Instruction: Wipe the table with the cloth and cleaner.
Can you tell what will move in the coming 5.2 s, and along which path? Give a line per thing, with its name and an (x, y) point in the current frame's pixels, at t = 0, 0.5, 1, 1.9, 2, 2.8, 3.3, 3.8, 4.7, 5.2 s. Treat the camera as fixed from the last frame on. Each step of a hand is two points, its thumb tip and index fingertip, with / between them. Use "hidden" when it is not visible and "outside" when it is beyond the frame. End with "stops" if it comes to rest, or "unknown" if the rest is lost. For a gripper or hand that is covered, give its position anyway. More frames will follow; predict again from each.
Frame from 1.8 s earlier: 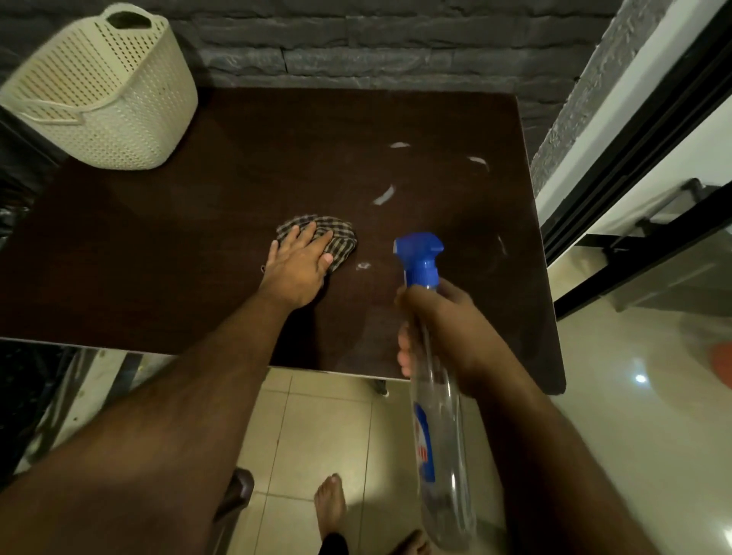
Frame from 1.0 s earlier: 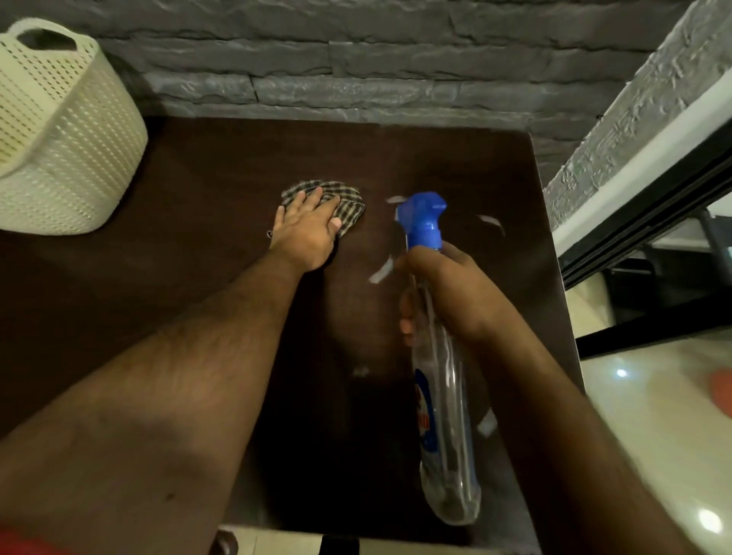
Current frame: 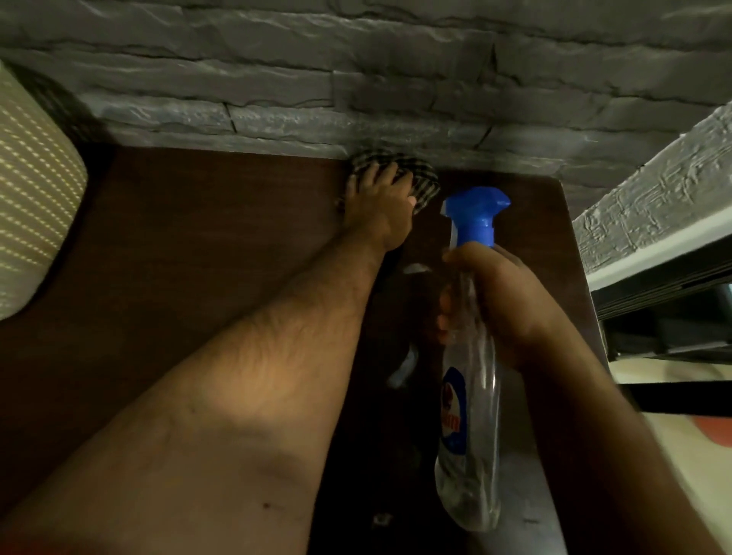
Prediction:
checkered cloth: (393, 181) (374, 193) (403, 209) (398, 221) (426, 213) (381, 250) (332, 258) (378, 291) (341, 351) (357, 401)
clear spray bottle with blue nozzle: (470, 360) (504, 395) (541, 431) (555, 480) (557, 485) (580, 551) outside outside outside outside
left hand: (412, 196)/(410, 169) (381, 205)/(383, 181) (409, 216)/(415, 192) (402, 233)/(409, 208) (439, 238)/(447, 213) (391, 263)/(396, 233) (343, 277)/(339, 246) (403, 319)/(404, 282) (349, 373)/(353, 330) (378, 429)/(388, 382)
right hand: (444, 258)/(440, 249) (473, 284)/(470, 269) (506, 308)/(502, 296) (523, 345)/(517, 333) (526, 350)/(520, 337) (539, 418)/(534, 393) (559, 491)/(542, 455) (600, 554)/(582, 525) outside outside

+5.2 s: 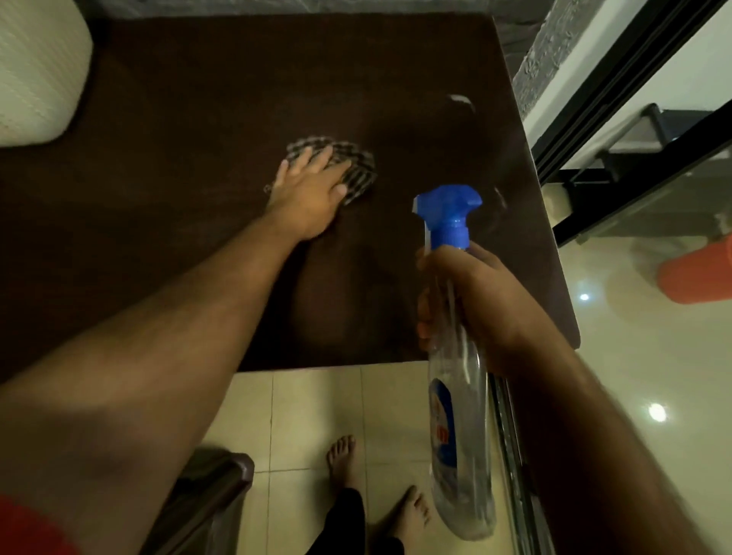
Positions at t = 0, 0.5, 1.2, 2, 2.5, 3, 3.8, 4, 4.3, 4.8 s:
checkered cloth: (329, 169) (337, 203) (320, 274) (398, 319) (388, 315) (364, 266) (396, 69) (365, 72) (420, 43) (432, 58)
clear spray bottle with blue nozzle: (455, 364) (487, 492) (512, 516) (516, 496) (536, 471) (554, 399) (469, 147) (472, 117) (490, 98) (549, 97)
left hand: (347, 186)/(353, 159) (348, 214)/(351, 186) (320, 284)/(329, 252) (401, 339)/(413, 303) (399, 332)/(405, 293) (366, 273)/(370, 238) (400, 85)/(407, 65) (368, 75)/(373, 58) (424, 52)/(427, 32) (438, 63)/(439, 42)
right hand: (417, 266)/(414, 252) (426, 377)/(425, 358) (450, 392)/(446, 371) (465, 374)/(460, 363) (487, 352)/(482, 338) (514, 287)/(506, 281) (441, 71)/(441, 71) (447, 43)/(447, 47) (459, 31)/(458, 37) (516, 36)/(511, 34)

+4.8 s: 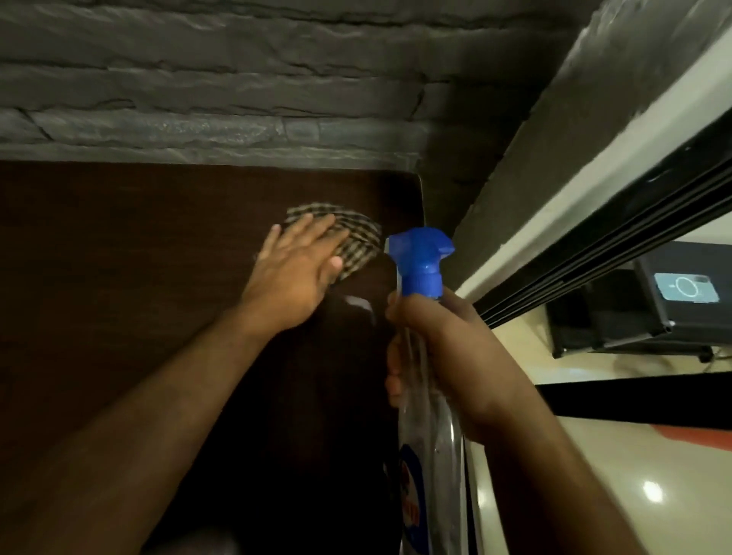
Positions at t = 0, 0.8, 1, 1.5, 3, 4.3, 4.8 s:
checkered cloth: (332, 240) (391, 203) (367, 188) (321, 194) (336, 238) (406, 300) (402, 355)
clear spray bottle with blue nozzle: (428, 426) (480, 450) (499, 454) (477, 455) (473, 493) outside outside
left hand: (336, 250)/(343, 218) (395, 210)/(397, 183) (390, 199)/(385, 172) (332, 200)/(329, 174) (344, 241)/(351, 212) (407, 322)/(423, 288) (398, 387)/(419, 350)
right hand: (389, 309)/(389, 294) (435, 333)/(432, 308) (453, 333)/(452, 309) (433, 329)/(435, 307) (439, 353)/(438, 336) (424, 455)/(430, 427) outside/(424, 542)

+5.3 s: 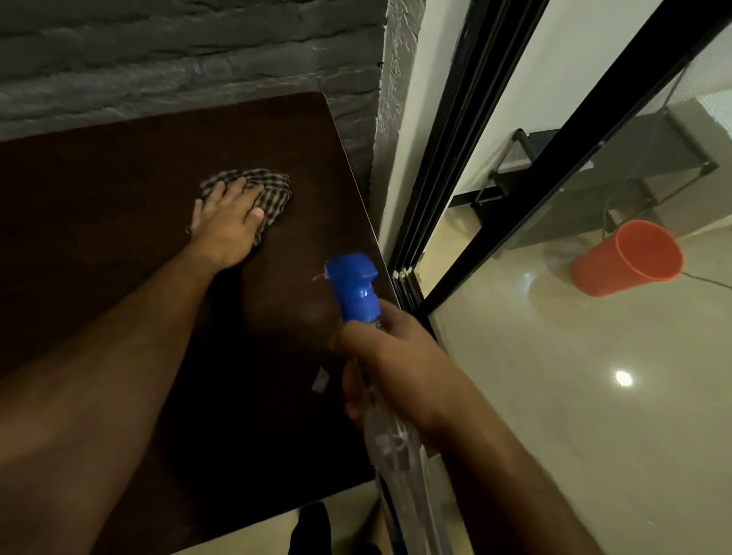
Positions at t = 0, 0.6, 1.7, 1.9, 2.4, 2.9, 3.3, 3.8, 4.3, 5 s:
checkered cloth: (245, 201) (275, 252) (335, 221) (365, 290) (332, 289) (316, 308) (197, 394) (210, 365) (228, 435) (379, 429)
clear spray bottle with blue nozzle: (392, 435) (408, 454) (462, 457) (460, 466) (394, 529) outside outside outside outside outside
left hand: (256, 206)/(255, 185) (282, 260)/(282, 234) (354, 233)/(355, 205) (374, 316)/(382, 277) (330, 304)/(340, 271) (332, 328)/(338, 293) (203, 402)/(203, 360) (224, 372)/(217, 334) (239, 438)/(235, 391) (382, 447)/(390, 402)
right hand: (329, 336)/(333, 317) (355, 349)/(363, 329) (413, 352)/(412, 335) (408, 360)/(407, 341) (346, 413)/(348, 395) (315, 520)/(318, 490) outside outside (436, 548)/(434, 515) (487, 522)/(482, 499)

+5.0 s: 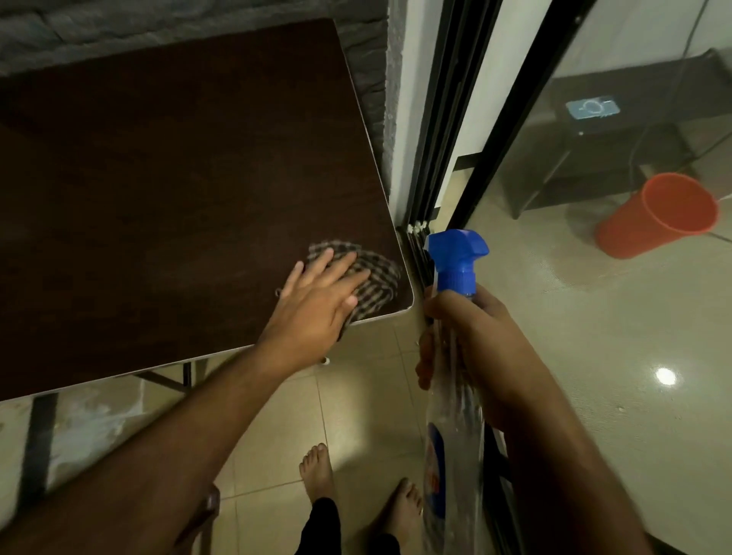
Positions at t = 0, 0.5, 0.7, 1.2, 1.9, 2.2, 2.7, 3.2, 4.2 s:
checkered cloth: (352, 279) (406, 245) (397, 271) (198, 278) (45, 279) (70, 301) (27, 238) outside outside
clear spray bottle with blue nozzle: (454, 409) (459, 397) (450, 396) (348, 412) (160, 321) (139, 302) (97, 158) (75, 37) outside
left hand: (352, 289)/(365, 262) (422, 270)/(434, 240) (411, 300)/(423, 265) (201, 294)/(204, 264) (83, 291)/(55, 260) (90, 316)/(78, 281) (8, 233)/(14, 218) outside outside
right hand: (420, 307)/(421, 298) (430, 289)/(432, 282) (409, 290)/(410, 283) (263, 321)/(269, 305) (11, 238)/(28, 223) outside/(13, 207) outside outside outside

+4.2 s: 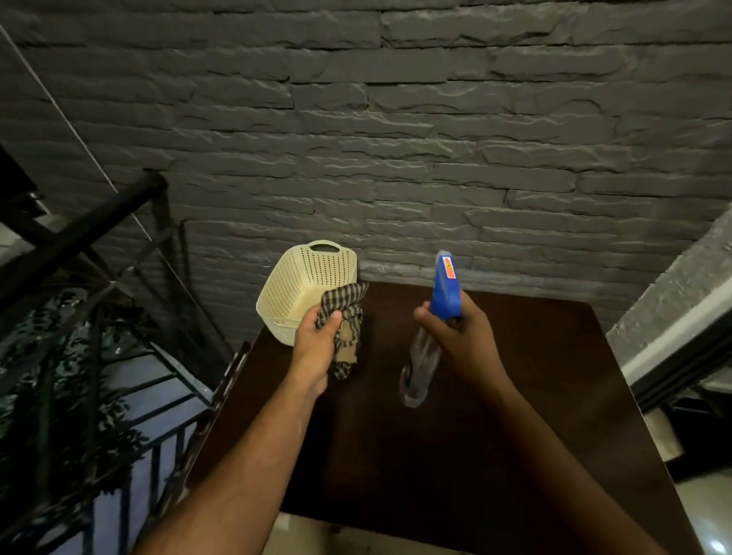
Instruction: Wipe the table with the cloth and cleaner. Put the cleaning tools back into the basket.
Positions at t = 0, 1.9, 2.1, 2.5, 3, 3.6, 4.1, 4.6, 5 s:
checkered cloth: (342, 326) hidden (318, 333) (317, 330) (312, 319) hidden hidden hidden hidden
clear spray bottle with blue nozzle: (430, 336) (324, 265) (324, 265) (325, 261) (324, 260) (324, 260) (324, 260) hidden hidden
right hand: (419, 315)/(428, 307) (313, 244)/(318, 234) (314, 244)/(320, 234) (328, 244)/(329, 231) (341, 258)/(346, 246) (330, 366)/(330, 351) outside outside outside

